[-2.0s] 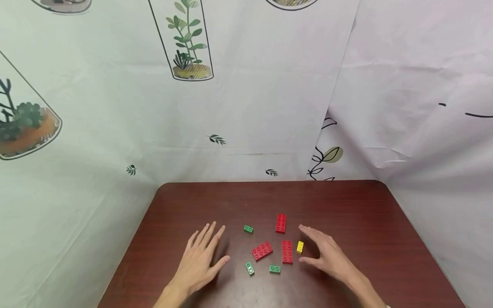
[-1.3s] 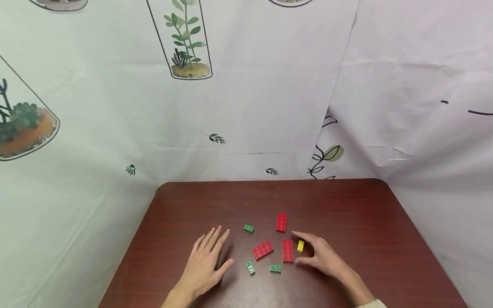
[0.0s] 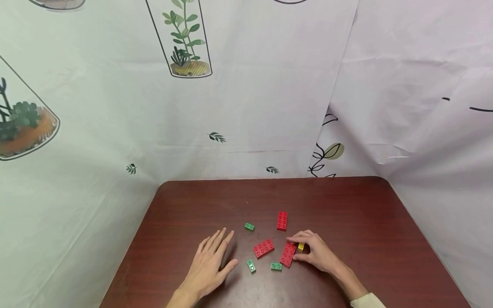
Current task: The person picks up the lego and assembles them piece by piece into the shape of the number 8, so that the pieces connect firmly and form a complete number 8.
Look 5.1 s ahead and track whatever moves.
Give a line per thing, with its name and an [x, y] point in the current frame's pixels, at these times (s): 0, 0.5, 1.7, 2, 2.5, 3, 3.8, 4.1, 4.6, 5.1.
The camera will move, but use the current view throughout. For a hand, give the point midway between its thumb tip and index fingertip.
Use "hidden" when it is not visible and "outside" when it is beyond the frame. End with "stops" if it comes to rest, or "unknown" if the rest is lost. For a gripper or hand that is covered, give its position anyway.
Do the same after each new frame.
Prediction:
left hand: [230, 250] [230, 251] [230, 252] [231, 252] [232, 254] [233, 256] [242, 264] [245, 266] [248, 268] [249, 268]
right hand: [287, 251] [286, 253] [289, 255] [290, 260] [293, 264] stops

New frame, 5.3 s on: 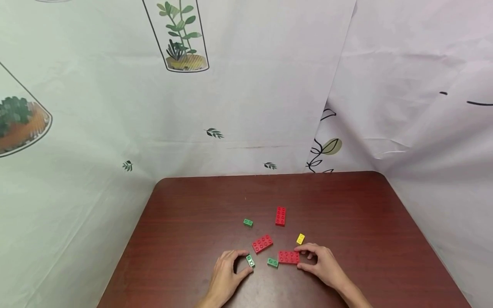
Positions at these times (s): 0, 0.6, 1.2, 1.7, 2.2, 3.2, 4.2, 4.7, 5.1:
small green lego brick: [250, 261] [250, 260] [249, 254] [255, 247] [270, 247] [280, 251] stops
left hand: [247, 265] [247, 264] [246, 257] [252, 251] [266, 250] [279, 255] stops

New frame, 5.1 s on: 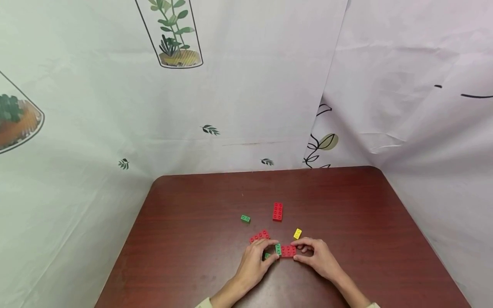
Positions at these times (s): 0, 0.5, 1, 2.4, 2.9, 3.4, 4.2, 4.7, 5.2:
right hand: [290, 255] [290, 255] [290, 255] [290, 256] [290, 255] [288, 244] [294, 233] [294, 236] [294, 238]

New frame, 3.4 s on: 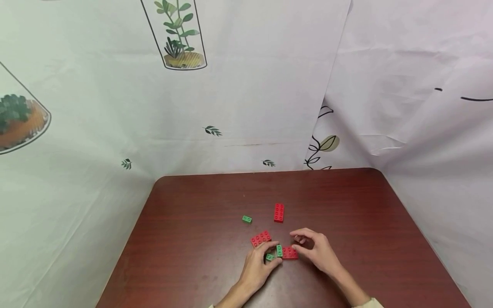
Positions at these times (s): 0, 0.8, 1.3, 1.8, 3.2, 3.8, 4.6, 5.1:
small yellow lego brick: [299, 234] [299, 234] [299, 234] [299, 234] [301, 232] [300, 239] [297, 248] [297, 250]
right hand: [290, 244] [296, 233] [295, 237] [296, 238] [297, 236] [296, 243] [294, 252] [292, 254]

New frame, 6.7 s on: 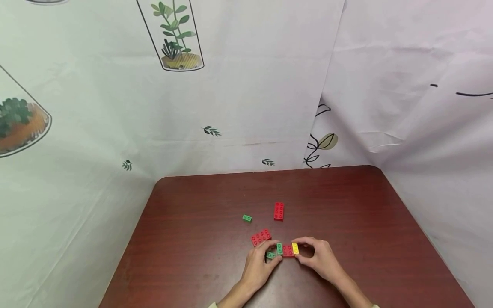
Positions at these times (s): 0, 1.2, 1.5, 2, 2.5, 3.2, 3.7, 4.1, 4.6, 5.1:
left hand: [279, 254] [279, 254] [278, 253] [270, 251] [255, 243] [251, 243] [252, 244] [253, 244] [251, 244] [245, 244]

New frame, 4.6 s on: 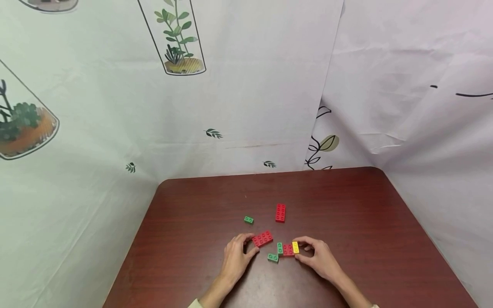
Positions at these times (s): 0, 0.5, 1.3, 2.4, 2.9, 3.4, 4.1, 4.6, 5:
red lego brick: [288, 250] [284, 248] [273, 244] stops
small green lego brick: [280, 248] [275, 246] [266, 243] hidden hidden hidden hidden hidden hidden
small yellow lego brick: [296, 247] [291, 245] [281, 242] [280, 246] [280, 246] [280, 247] [280, 246] hidden hidden
left hand: [253, 245] [247, 245] [248, 236] [260, 243] stops
right hand: [291, 252] [286, 250] [276, 248] [276, 247] [276, 247] [276, 247] [276, 247] [275, 245] [277, 241]

